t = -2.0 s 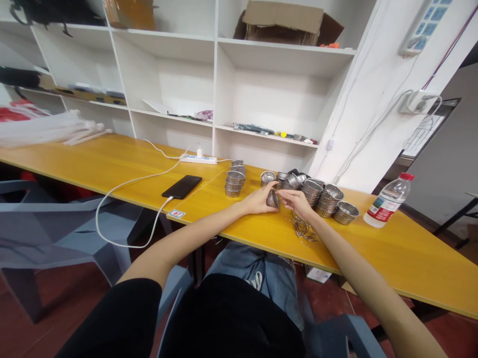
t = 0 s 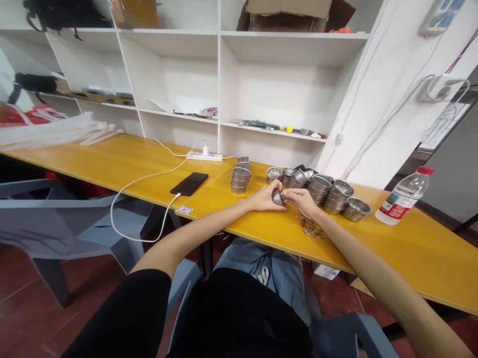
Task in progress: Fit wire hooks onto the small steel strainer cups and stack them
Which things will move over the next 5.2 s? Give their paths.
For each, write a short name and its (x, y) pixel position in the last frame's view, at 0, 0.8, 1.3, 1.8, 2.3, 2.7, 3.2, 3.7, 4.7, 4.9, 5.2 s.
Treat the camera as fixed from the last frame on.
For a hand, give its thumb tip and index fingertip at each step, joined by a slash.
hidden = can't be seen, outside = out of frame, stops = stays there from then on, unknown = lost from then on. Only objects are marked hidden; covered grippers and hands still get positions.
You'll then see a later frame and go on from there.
small steel strainer cup: (278, 197) (276, 195) (276, 196) (277, 198) (277, 193) (257, 183) stops
small steel strainer cup: hidden (301, 176) (301, 176) (301, 176) (301, 176) (301, 176) (301, 176) (301, 176) (304, 174) (301, 169) (284, 181)
left hand: (287, 210)/(280, 191) (284, 208)/(278, 192) (284, 208)/(278, 192) (285, 211)/(281, 195) (280, 200)/(279, 189) (267, 193)/(269, 187) (270, 195)/(273, 194) (271, 196)/(272, 194) (273, 197)/(274, 195) (274, 197)/(277, 190) (281, 197)/(277, 173)
right hand: (283, 193)/(281, 193) (279, 202)/(280, 205) (278, 204)/(279, 207) (280, 203)/(277, 207) (284, 194)/(281, 197) (286, 195)/(283, 198) (285, 196)/(283, 198) (292, 187)/(288, 183) (298, 183)/(293, 182) (295, 181)/(290, 180) (282, 190)/(283, 195)

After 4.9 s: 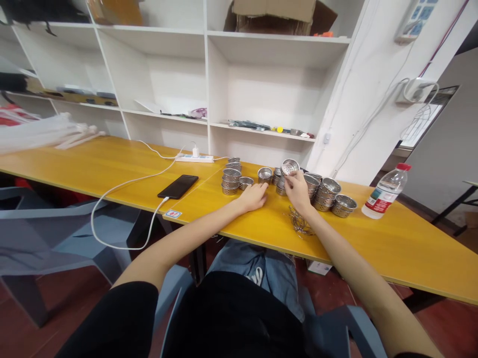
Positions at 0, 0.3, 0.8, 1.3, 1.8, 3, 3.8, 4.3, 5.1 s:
small steel strainer cup: (290, 168) (274, 180) (270, 195) (269, 195) (269, 195) (269, 195) stops
thin wire hook: hidden hidden hidden hidden hidden (294, 203) (280, 187) (276, 188) (275, 190)
left hand: (265, 196)/(267, 189) (271, 196)/(268, 173) (275, 205)/(274, 186) (273, 204)/(275, 189) (274, 204)/(274, 189) (276, 206)/(271, 186) (275, 208)/(277, 183) stops
right hand: (285, 180)/(280, 179) (273, 189)/(273, 194) (280, 187)/(286, 196) (295, 213)/(303, 212) (297, 213)/(303, 211) (294, 200)/(296, 200) (279, 187)/(282, 190) (276, 186)/(279, 193) (275, 188)/(281, 196)

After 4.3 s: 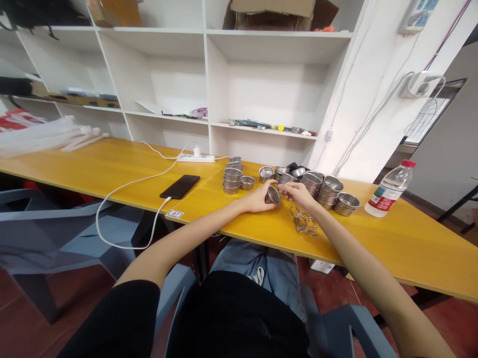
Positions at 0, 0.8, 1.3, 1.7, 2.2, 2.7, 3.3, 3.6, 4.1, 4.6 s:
left hand: (276, 206)/(278, 182) (275, 207)/(279, 184) (276, 207)/(280, 185) (277, 207)/(274, 190) stops
right hand: (277, 184)/(281, 192) (277, 187)/(283, 195) (275, 190)/(282, 195) (275, 191)/(284, 195) (273, 191)/(281, 196) (272, 191)/(281, 196) (272, 191)/(280, 196) (272, 191)/(280, 196) (272, 191)/(281, 197) (278, 197)/(275, 197)

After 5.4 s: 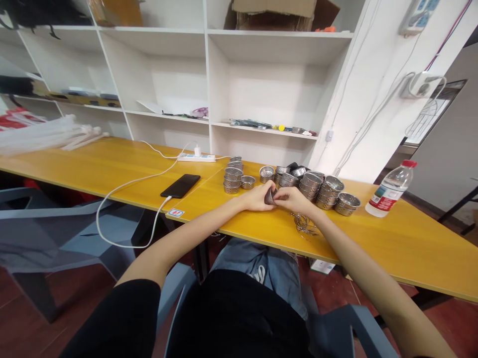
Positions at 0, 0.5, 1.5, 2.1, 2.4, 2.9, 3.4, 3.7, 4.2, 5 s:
small steel strainer cup: (270, 197) (271, 198) (252, 171) (251, 172) (251, 173) (249, 173) stops
left hand: (275, 207)/(274, 193) (278, 210)/(277, 193) (263, 181)/(267, 175) (257, 182)/(260, 173) (259, 181)/(258, 174) (256, 181)/(257, 174) (253, 183)/(256, 175) (254, 184)/(256, 176) (254, 184)/(256, 175) (265, 189)/(273, 180)
right hand: (273, 203)/(273, 204) (277, 201)/(276, 205) (275, 196)/(275, 201) (274, 199)/(275, 203) (274, 199)/(275, 204) (274, 200)/(275, 204) (273, 200)/(275, 204) (273, 200)/(275, 204) (273, 201)/(274, 204) (284, 182)/(282, 186)

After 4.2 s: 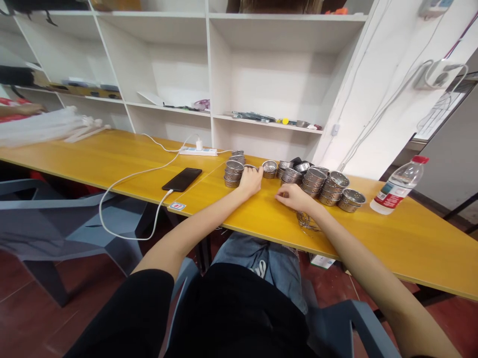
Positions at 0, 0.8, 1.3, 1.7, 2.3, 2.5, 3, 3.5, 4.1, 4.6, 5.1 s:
small steel strainer cup: (291, 175) (291, 175) (290, 175) (290, 174) (294, 171) (293, 172) (291, 173) (279, 177) (273, 185) stops
left hand: (257, 179)/(259, 170) (268, 185)/(276, 176) (270, 186)/(275, 180) (270, 186)/(274, 182) (269, 186)/(274, 182) (269, 186)/(274, 182) (270, 186)/(274, 181) (278, 186)/(276, 169) (277, 197)/(278, 173) (276, 199)/(279, 175) (274, 198)/(274, 188)
right hand: (276, 196)/(277, 200) (287, 177)/(286, 181) (288, 183)/(285, 172) (289, 180)/(284, 174) (290, 180)/(285, 178) (290, 180)/(285, 178) (291, 179)/(284, 177) (280, 183)/(275, 184) (276, 189)/(271, 190) (285, 182)/(279, 182) (284, 188)/(278, 185)

